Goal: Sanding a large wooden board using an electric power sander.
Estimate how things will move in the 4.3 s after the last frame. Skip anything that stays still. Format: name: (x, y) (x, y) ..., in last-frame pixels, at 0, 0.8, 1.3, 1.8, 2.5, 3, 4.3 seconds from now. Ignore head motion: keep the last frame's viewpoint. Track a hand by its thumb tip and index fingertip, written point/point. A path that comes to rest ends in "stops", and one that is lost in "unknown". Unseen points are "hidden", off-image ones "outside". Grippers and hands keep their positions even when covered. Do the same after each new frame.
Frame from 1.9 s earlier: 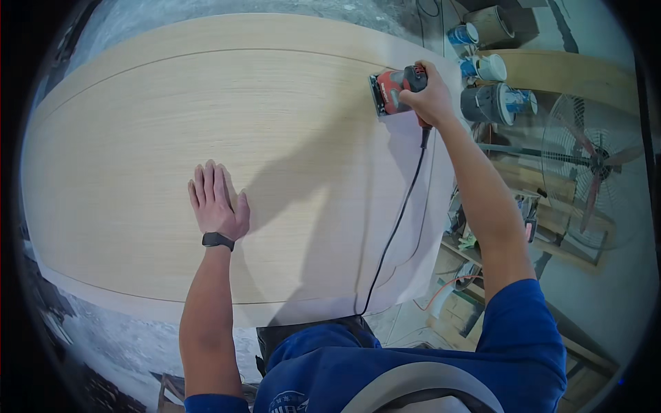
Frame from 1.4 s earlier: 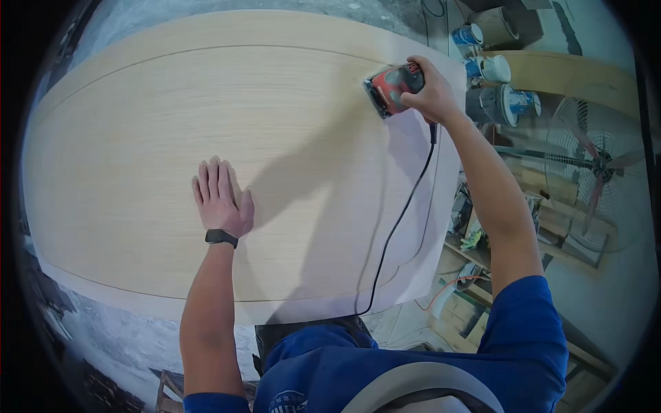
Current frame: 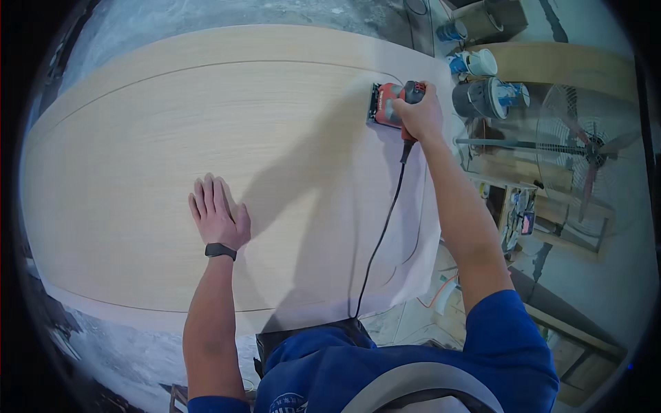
red and black electric sander: (393, 105) (329, 93) (380, 87) (413, 132) (412, 147) (411, 208) (384, 211)
right hand: (395, 103)/(421, 84) (330, 115)/(343, 70) (384, 90)/(403, 61) (417, 137)/(436, 115) (418, 154)/(437, 129) (414, 218)/(437, 196) (386, 224)/(397, 182)

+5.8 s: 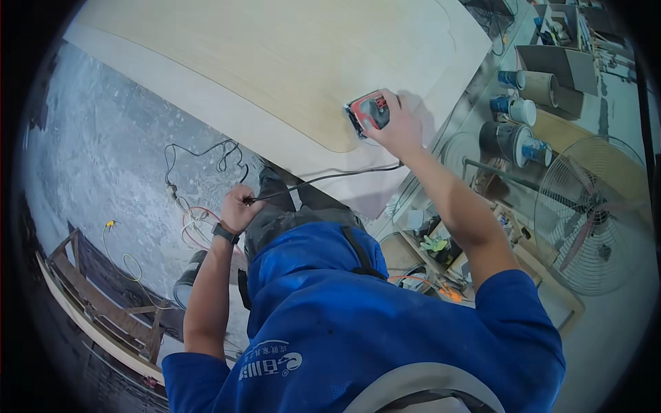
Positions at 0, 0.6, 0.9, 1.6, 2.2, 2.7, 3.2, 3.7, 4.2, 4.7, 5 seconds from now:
red and black electric sander: (369, 114) (384, 119) (380, 104) (351, 135) (329, 119) (351, 138) (371, 114) (358, 128) (319, 115) (219, 54) (185, 37)
black power cord: (315, 180) (343, 183) (341, 190) (325, 196) (314, 196) (347, 207) (381, 200) (369, 204) (341, 181) (247, 130) (226, 117)
left hand: (263, 203)/(251, 203) (282, 206)/(267, 206) (298, 219)/(282, 218) (289, 222)/(273, 221) (283, 221)/(266, 223) (313, 231)/(293, 232) (343, 234)/(327, 230) (337, 235)/(312, 233) (303, 216)/(281, 219) (204, 192)/(202, 189) (189, 199)/(187, 194)
right hand: (369, 129)/(382, 93) (390, 134)/(395, 99) (381, 116)/(389, 82) (358, 154)/(357, 117) (333, 134)/(337, 94) (366, 153)/(355, 122) (389, 128)/(370, 100) (372, 143)/(361, 111) (330, 131)/(321, 94) (223, 59)/(225, 25) (184, 39)/(192, 7)

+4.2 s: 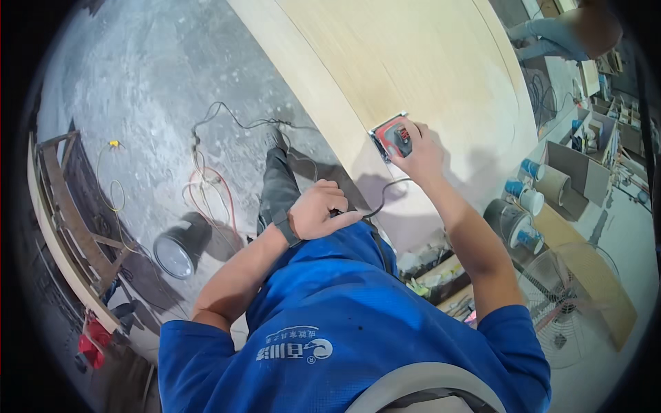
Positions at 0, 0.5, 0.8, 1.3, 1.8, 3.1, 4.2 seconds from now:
red and black electric sander: (391, 137) (327, 33) outside (355, 66) (404, 134) (325, 5) (409, 123)
black power cord: (382, 201) (314, 118) (295, 94) (320, 115) (351, 186) stops
left hand: (357, 221)/(333, 217) (256, 156)/(252, 152) (233, 155)/(229, 148) (256, 126)/(257, 116) (290, 72)/(302, 46) (276, 0)/outside (315, 27)/(332, 5)
right hand: (393, 154)/(402, 121) (329, 40)/(345, 10) outside (353, 80)/(370, 48) (393, 144)/(424, 131) (306, 5)/(345, 8) (399, 124)/(433, 135)

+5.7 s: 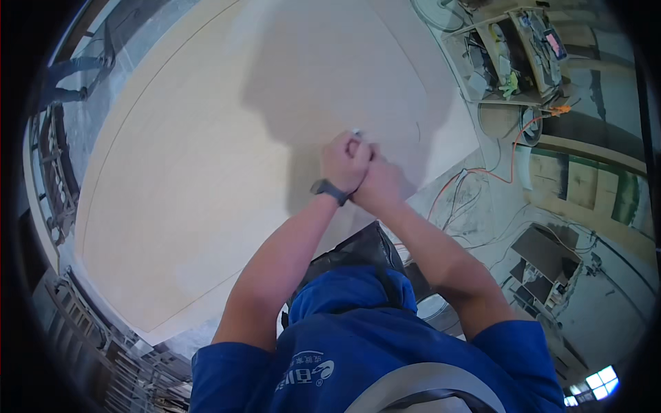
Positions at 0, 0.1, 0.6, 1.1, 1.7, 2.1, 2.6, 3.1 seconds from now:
red and black electric sander: (356, 147) (378, 139) (358, 146) (212, 246) (262, 175) (369, 82) (314, 141) (200, 251)
left hand: (362, 143)/(360, 146) (386, 132)/(379, 133) (388, 122)/(376, 127) (198, 258)/(202, 256) (239, 173)/(246, 174) (372, 69)/(366, 73) (323, 113)/(319, 115) (187, 256)/(190, 252)
right hand: (347, 183)/(350, 152) (367, 167)/(375, 137) (374, 156)/(374, 125) (216, 270)/(212, 261) (253, 206)/(245, 184) (360, 109)/(367, 82) (325, 152)/(318, 121) (205, 273)/(201, 262)

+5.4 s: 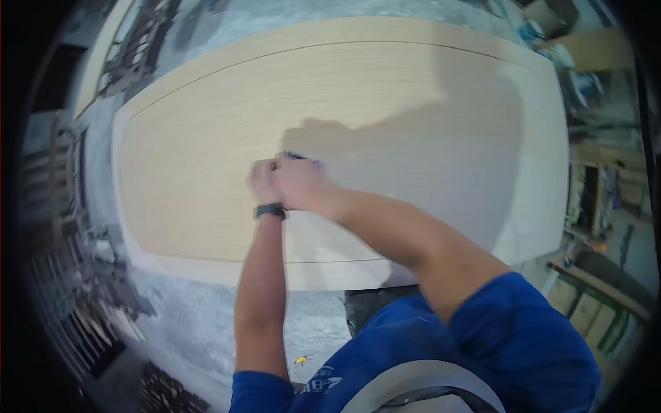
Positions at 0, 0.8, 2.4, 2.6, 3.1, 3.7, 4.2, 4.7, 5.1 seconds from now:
red and black electric sander: (295, 166) (563, 145) (427, 105) (334, 126) (460, 99) (552, 119) (455, 153) (326, 150) (405, 115)
left hand: (289, 165)/(286, 163) (561, 123)/(559, 129) (429, 98)/(425, 97) (311, 123)/(310, 123) (444, 93)/(446, 96) (567, 126)/(561, 121) (458, 147)/(455, 149) (298, 142)/(304, 144) (395, 100)/(397, 107)
right hand: (294, 189)/(295, 174) (564, 150)/(562, 140) (426, 124)/(424, 109) (327, 145)/(321, 134) (450, 118)/(445, 102) (557, 128)/(558, 122) (455, 180)/(451, 161) (315, 172)/(313, 159) (398, 138)/(399, 121)

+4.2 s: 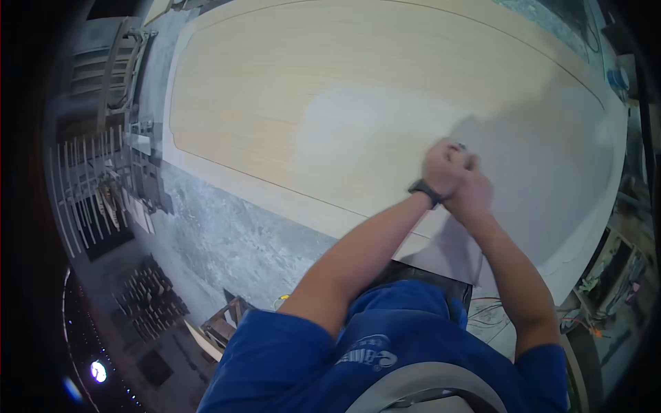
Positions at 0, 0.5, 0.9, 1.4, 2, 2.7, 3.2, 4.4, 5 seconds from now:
red and black electric sander: (456, 157) (330, 101) (411, 93) (583, 179) (480, 97) (317, 62) (573, 144) (203, 61) (272, 32)
left hand: (462, 152)/(459, 153) (307, 85)/(314, 89) (407, 74)/(409, 83) (593, 179)/(584, 169) (484, 86)/(479, 90) (303, 50)/(310, 54) (576, 124)/(569, 129) (205, 60)/(205, 57) (267, 22)/(274, 25)
right hand: (442, 185)/(449, 163) (309, 117)/(314, 105) (389, 112)/(401, 97) (567, 189)/(577, 180) (459, 123)/(469, 104) (308, 92)/(315, 75) (551, 167)/(564, 146) (195, 78)/(201, 70) (252, 54)/(259, 36)

